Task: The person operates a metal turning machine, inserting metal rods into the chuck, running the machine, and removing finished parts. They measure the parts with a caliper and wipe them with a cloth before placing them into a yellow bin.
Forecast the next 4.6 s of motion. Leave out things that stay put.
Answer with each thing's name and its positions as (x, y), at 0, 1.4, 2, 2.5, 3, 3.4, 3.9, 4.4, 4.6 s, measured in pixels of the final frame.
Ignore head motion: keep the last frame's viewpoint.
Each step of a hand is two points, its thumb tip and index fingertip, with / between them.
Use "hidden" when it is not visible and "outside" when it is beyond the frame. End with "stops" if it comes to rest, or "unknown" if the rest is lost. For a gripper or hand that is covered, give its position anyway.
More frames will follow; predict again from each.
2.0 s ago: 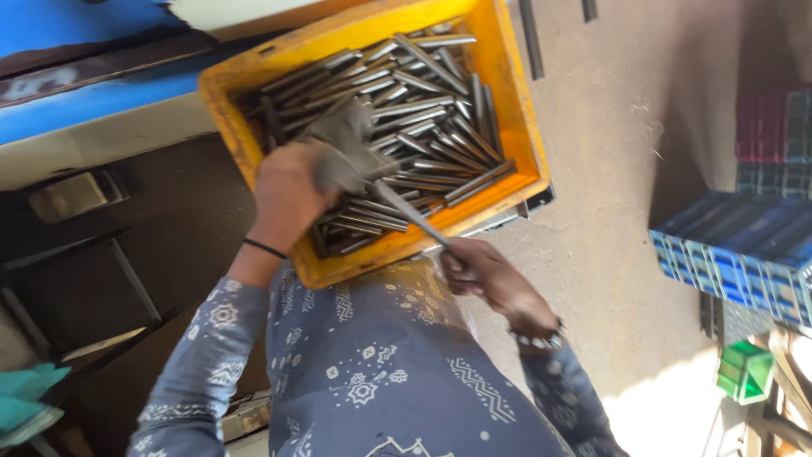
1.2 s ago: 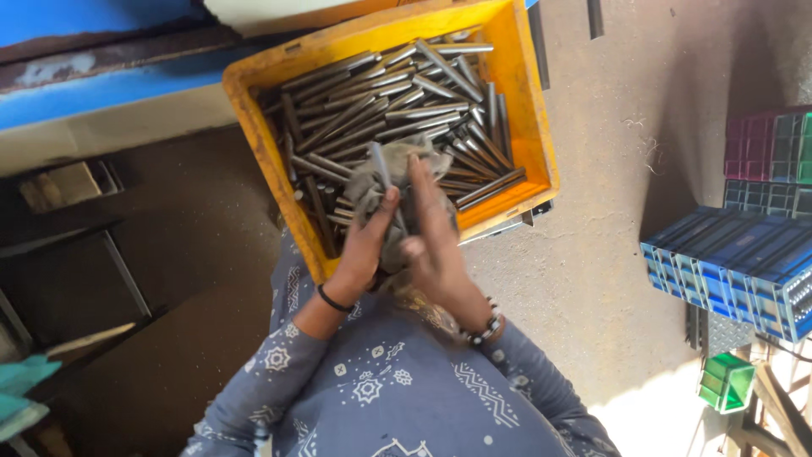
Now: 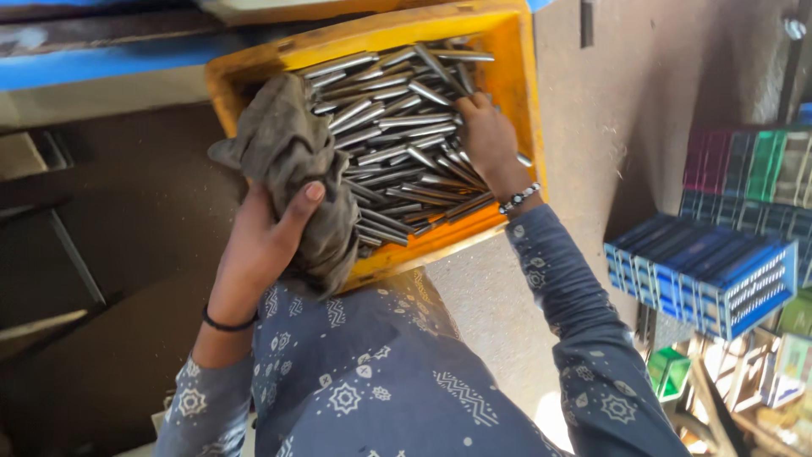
grey wiping cloth: (294, 171) (361, 148) (369, 194) (353, 187) (348, 190) (314, 175) (285, 181) (385, 175) (306, 144)
bunch of steel rods: hidden (428, 231) (467, 260) (445, 242) (513, 171) (524, 93) (483, 101) (448, 271) (468, 256)
left hand: (316, 192)/(299, 166) (338, 189)/(319, 149) (393, 229)/(395, 222) (390, 261)/(387, 238) (358, 275)/(343, 235) (339, 243)/(316, 216) (326, 232)/(298, 198) (341, 183)/(349, 162) (335, 171)/(320, 141)
right hand: (464, 125)/(455, 109) (462, 252)/(448, 260) (457, 238)/(452, 214) (451, 226)/(431, 208) (537, 138)/(511, 148) (477, 68)/(473, 60) (466, 113)/(469, 118) (438, 255)/(430, 263) (468, 249)/(455, 250)

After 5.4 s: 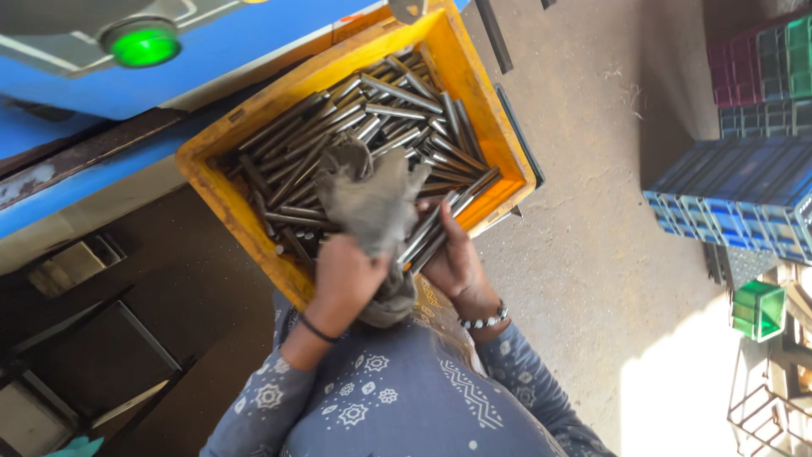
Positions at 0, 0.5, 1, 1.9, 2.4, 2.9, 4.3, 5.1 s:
grey wiping cloth: (374, 216) (315, 213) (272, 236) (305, 191) (376, 248) (322, 253) (301, 237) (307, 234)
bunch of steel rods: (431, 232) (380, 231) (387, 94) (452, 188) (492, 184) (444, 180) (391, 220) (378, 102)
left hand: (392, 245)/(374, 250) (300, 217)/(340, 212) (263, 254)/(237, 236) (351, 247)/(356, 231) (385, 274)/(390, 256) (309, 241)/(306, 219) (278, 242)/(270, 218) (316, 246)/(309, 229)
right hand: (450, 199)/(421, 200) (347, 249)/(348, 226) (386, 103)/(384, 88) (422, 188)/(420, 166) (463, 181)/(457, 178) (440, 154)/(431, 155) (404, 251)/(379, 228) (380, 117)/(377, 96)

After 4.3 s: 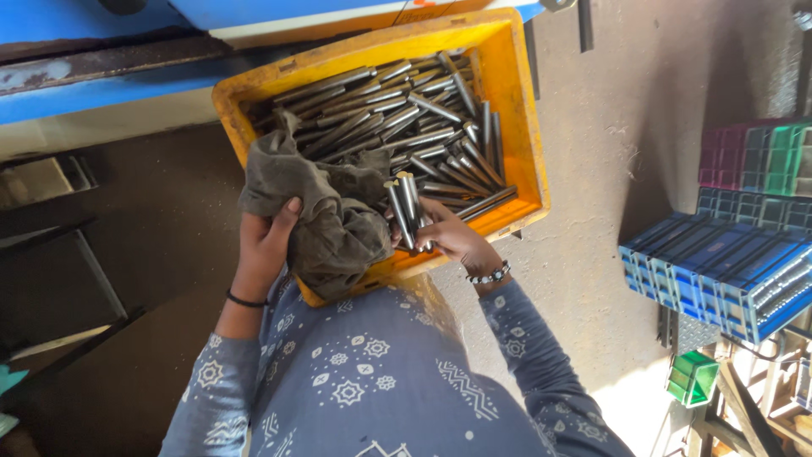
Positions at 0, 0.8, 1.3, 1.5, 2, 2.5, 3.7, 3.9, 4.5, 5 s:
grey wiping cloth: (317, 206) (329, 204) (322, 205) (321, 204) (415, 154) (395, 228) (402, 223) (400, 224) (396, 218) (360, 220)
bunch of steel rods: (406, 212) (422, 95) (428, 113) (455, 99) (485, 158) (479, 174) (489, 232) (466, 236) (458, 231) (491, 67)
left hand: (294, 205)/(291, 179) (335, 217)/(333, 199) (321, 211)/(316, 190) (314, 205)/(308, 186) (447, 173)/(440, 185) (402, 231)/(405, 219) (428, 237)/(437, 231) (437, 237)/(441, 244) (430, 256)/(420, 255) (363, 244)/(345, 247)
right hand: (412, 245)/(392, 217) (420, 110)/(422, 88) (425, 131)/(425, 110) (441, 115)/(441, 95) (451, 173)/(450, 152) (461, 164)/(451, 165) (466, 231)/(455, 216) (448, 229)/(446, 219) (459, 210)/(449, 199) (467, 90)/(479, 75)

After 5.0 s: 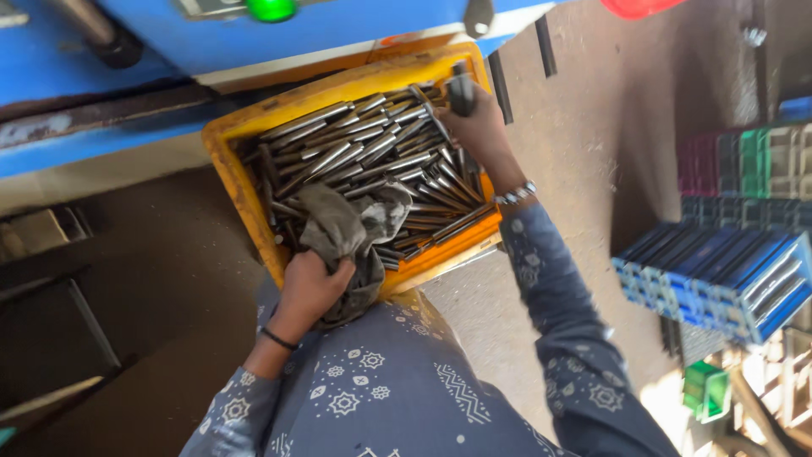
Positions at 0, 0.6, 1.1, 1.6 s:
grey wiping cloth: (349, 239) (347, 248) (378, 174) (364, 294)
bunch of steel rods: (461, 91) (425, 100) (482, 144) (430, 216)
left hand: (352, 261)/(336, 266) (327, 240)/(338, 239) (382, 177)/(392, 161) (399, 240)/(410, 234)
right hand: (440, 113)/(450, 100) (432, 115)/(435, 98) (439, 160)/(444, 145) (399, 215)/(403, 201)

